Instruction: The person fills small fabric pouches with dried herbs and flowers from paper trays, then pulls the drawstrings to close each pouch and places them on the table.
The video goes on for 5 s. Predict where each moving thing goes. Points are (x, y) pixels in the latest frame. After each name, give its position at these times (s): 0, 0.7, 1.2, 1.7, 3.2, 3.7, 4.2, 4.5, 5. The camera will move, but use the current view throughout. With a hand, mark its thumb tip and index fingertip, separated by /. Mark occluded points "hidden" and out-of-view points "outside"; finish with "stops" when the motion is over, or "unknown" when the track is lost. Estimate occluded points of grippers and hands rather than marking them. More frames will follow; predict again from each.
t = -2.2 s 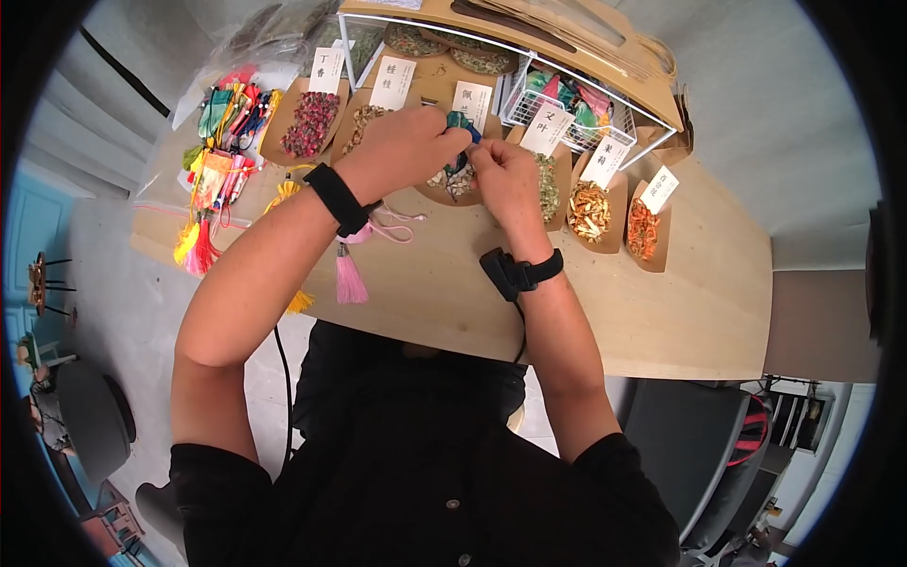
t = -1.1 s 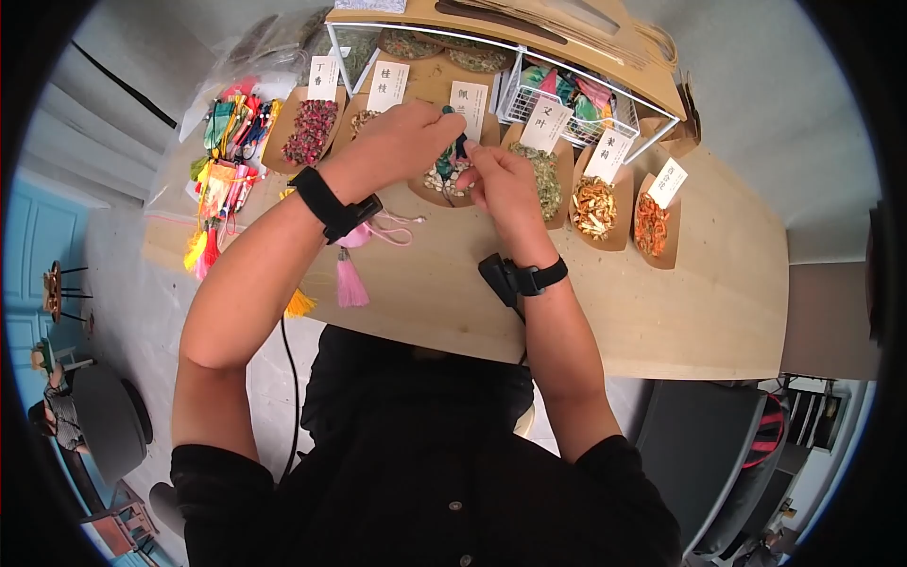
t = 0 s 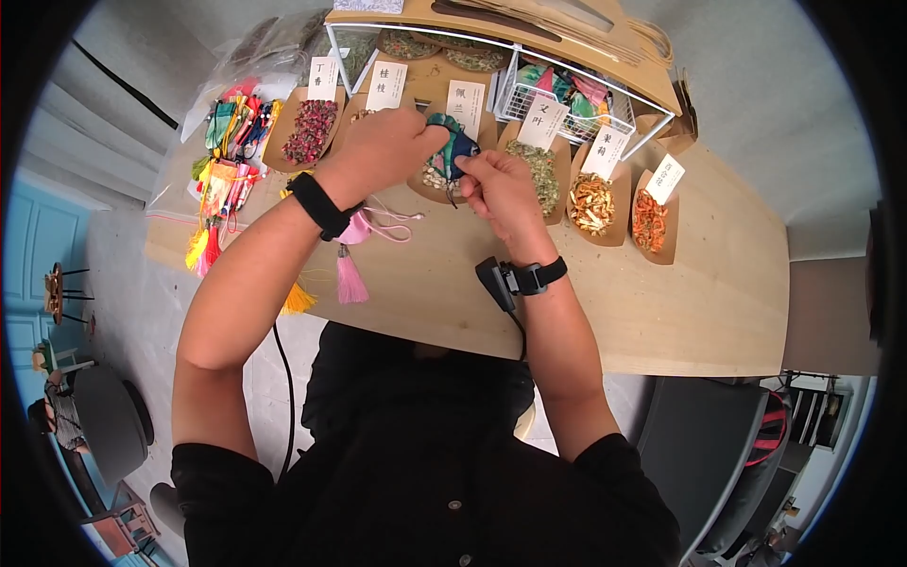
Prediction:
teal and navy patterned pouch: (452, 145) (448, 147) (451, 151) (416, 134) (213, 166) (209, 176) (208, 180) (208, 184) (207, 189)
left hand: (442, 136)/(416, 143) (441, 132)/(416, 147) (441, 142)/(415, 154) (390, 123)/(376, 149) (196, 180)/(202, 204) (210, 200)/(187, 200) (232, 155)/(220, 157) (213, 151)/(198, 152) (344, 236)/(322, 207)
right hand: (462, 156)/(466, 171) (464, 158)/(461, 172) (466, 158)/(463, 171) (455, 154)/(448, 165) (428, 173)/(423, 179) (425, 177)/(421, 181) (419, 185)/(417, 187) (393, 208)/(400, 199) (361, 228)/(367, 221)

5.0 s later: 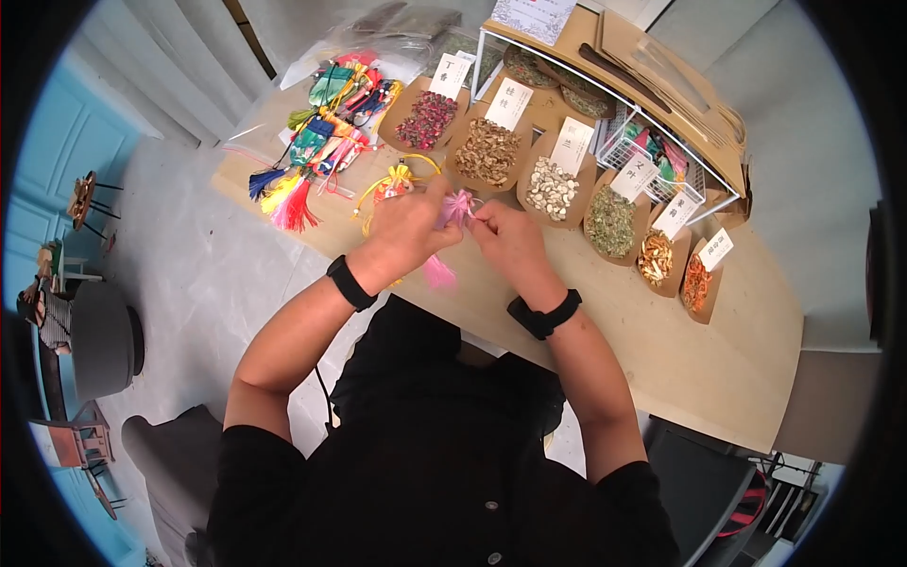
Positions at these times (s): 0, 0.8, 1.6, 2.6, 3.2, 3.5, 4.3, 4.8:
pink satin pouch with pink tassel: (452, 213) (493, 281) (507, 264) (516, 279) (516, 293) (516, 305) (534, 287) (532, 281)
left hand: (457, 227)/(442, 194) (496, 267)/(481, 287) (497, 255)/(489, 272) (511, 302)/(495, 300) (503, 309)/(496, 296) (512, 310)/(496, 313) (520, 309)/(507, 302) (527, 295)/(530, 289)
right hand: (471, 224)/(475, 220) (515, 311)/(513, 303) (520, 320)/(524, 314) (535, 294)/(536, 298) (525, 309)/(530, 305) (527, 318)/(536, 312) (555, 309)/(565, 309) (539, 307)/(546, 299)

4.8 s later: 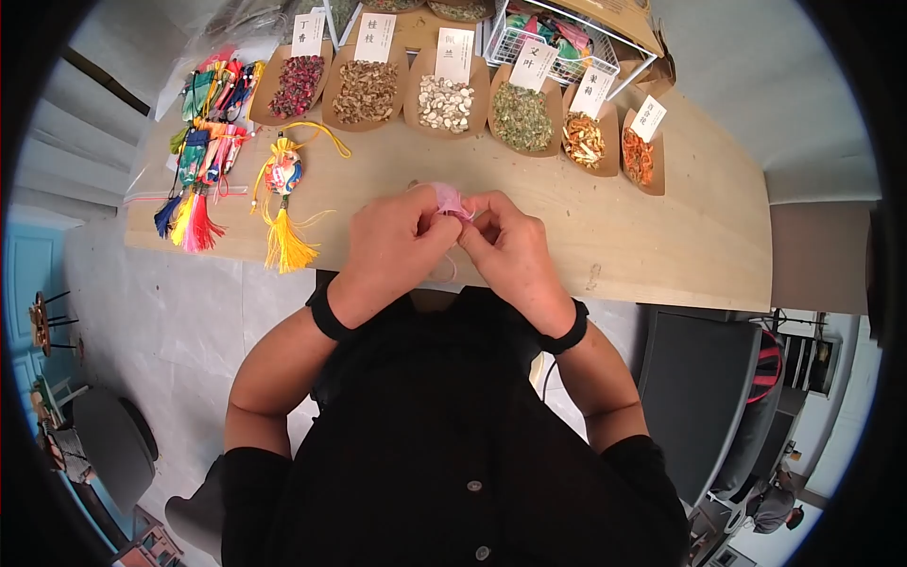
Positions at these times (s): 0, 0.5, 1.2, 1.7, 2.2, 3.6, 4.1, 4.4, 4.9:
pink satin pouch with pink tassel: (449, 203) (452, 195) (455, 203) (452, 205) (445, 189) (436, 210) (404, 186) (360, 159) (331, 125)
left hand: (443, 219)/(445, 211) (449, 217)/(423, 215) (442, 200)/(427, 199) (441, 203)/(420, 205) (441, 203)/(429, 205) (440, 199)/(429, 208) (402, 202)/(412, 184) (374, 190)/(393, 191) (348, 146)/(373, 137)
right hand: (461, 227)/(467, 216) (464, 205)/(472, 212) (475, 210)/(485, 190) (475, 205)/(476, 194) (463, 211)/(453, 194) (448, 238)/(446, 216) (424, 191)/(428, 185) (374, 143)/(375, 143) (349, 112)/(348, 111)

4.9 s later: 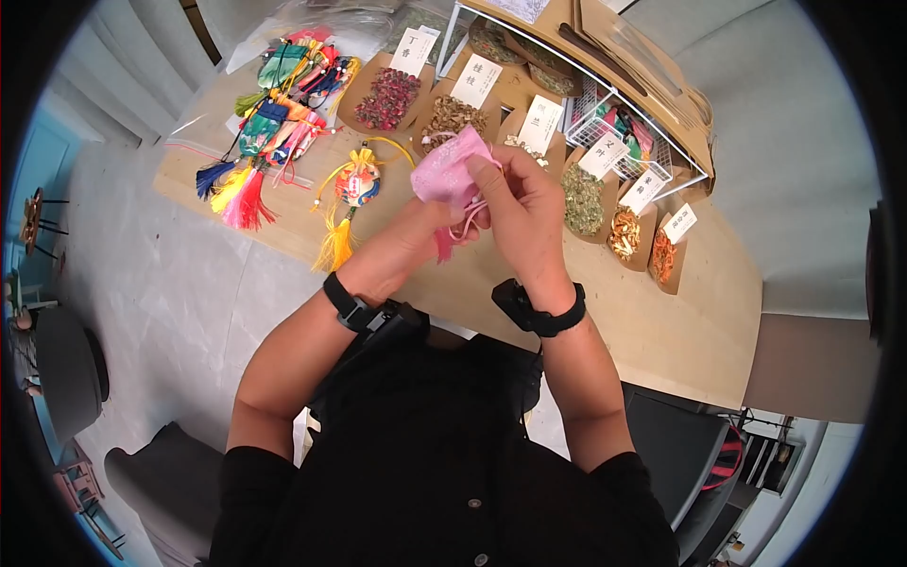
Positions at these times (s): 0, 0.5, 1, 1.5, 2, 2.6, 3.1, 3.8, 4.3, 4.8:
pink satin pouch with pink tassel: (451, 167) (447, 122) (457, 107) (464, 101) stops
left hand: (465, 196)/(483, 193) (434, 140)/(436, 147) (440, 110)/(415, 114) (458, 107)/(435, 107) (460, 96)/(442, 104) (446, 104)/(421, 108) (461, 98)/(439, 105) (462, 99)/(440, 114) (457, 104)/(441, 113) (449, 101)/(433, 110)
right hand: (475, 164)/(469, 160) (470, 128)/(468, 135) (469, 123)/(464, 132) (476, 120)/(468, 127) (477, 115)/(468, 124) (481, 120)/(474, 128) (480, 108)/(471, 115) stops

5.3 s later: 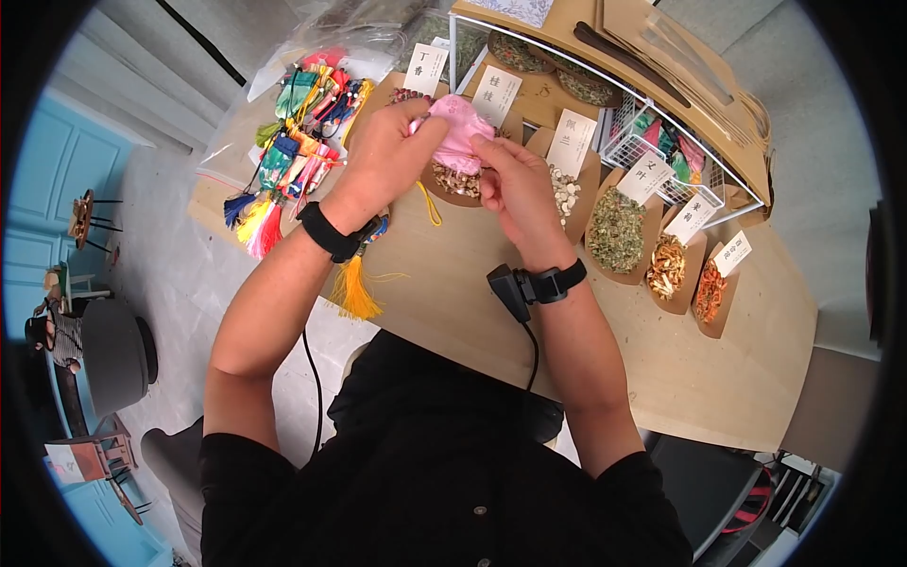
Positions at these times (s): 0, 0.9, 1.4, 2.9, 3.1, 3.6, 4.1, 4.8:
pink satin pouch with pink tassel: (458, 135) (287, 92) (275, 142) stops
floral pouch with yellow trim and tassel: (374, 224) (374, 224) (374, 224) (370, 210) (372, 214) (351, 261) (410, 301) (410, 314)
left hand: (438, 123)/(433, 126) (269, 109)/(268, 136) (256, 143)/(266, 173) (377, 232)/(347, 190) (378, 238)/(357, 198) (361, 266)/(333, 242) (447, 304)/(400, 272) (449, 309)/(396, 287)
right hand: (478, 137)/(471, 151) (492, 132)/(480, 134) (473, 140)/(461, 144) (397, 217)/(397, 208) (399, 208)/(401, 197) (381, 252)/(376, 233) (439, 314)/(431, 302) (431, 338)/(428, 318)

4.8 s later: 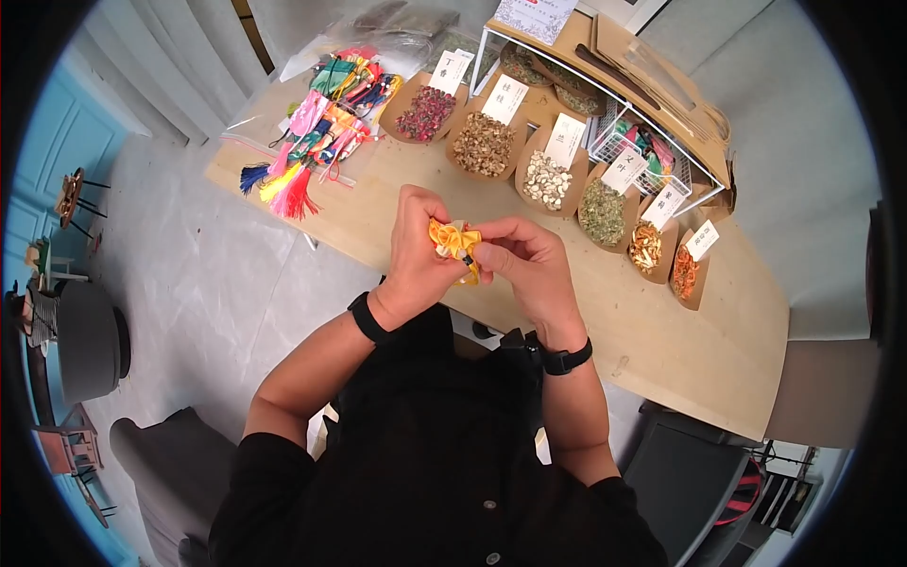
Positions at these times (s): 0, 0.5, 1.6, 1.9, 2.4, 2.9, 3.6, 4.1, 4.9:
floral pouch with yellow trim and tassel: (451, 241) (471, 237) (511, 244) (507, 258) (514, 270) (506, 274) (509, 261) (510, 258) (485, 252)
left hand: (478, 246)/(441, 216) (468, 246)/(467, 210) (495, 268)/(478, 266) (486, 269)/(467, 269) (506, 274)/(490, 276) (488, 278)/(471, 267) (490, 244)/(482, 247) (499, 249)/(490, 252) (493, 283)/(507, 241)
right hand: (476, 250)/(472, 237) (492, 244)/(492, 243) (514, 268)/(522, 266) (530, 276)/(539, 276) (525, 279)/(530, 273) (525, 287)/(533, 282) (523, 294)/(530, 281) (518, 291)/(513, 270) (515, 268)/(511, 245)

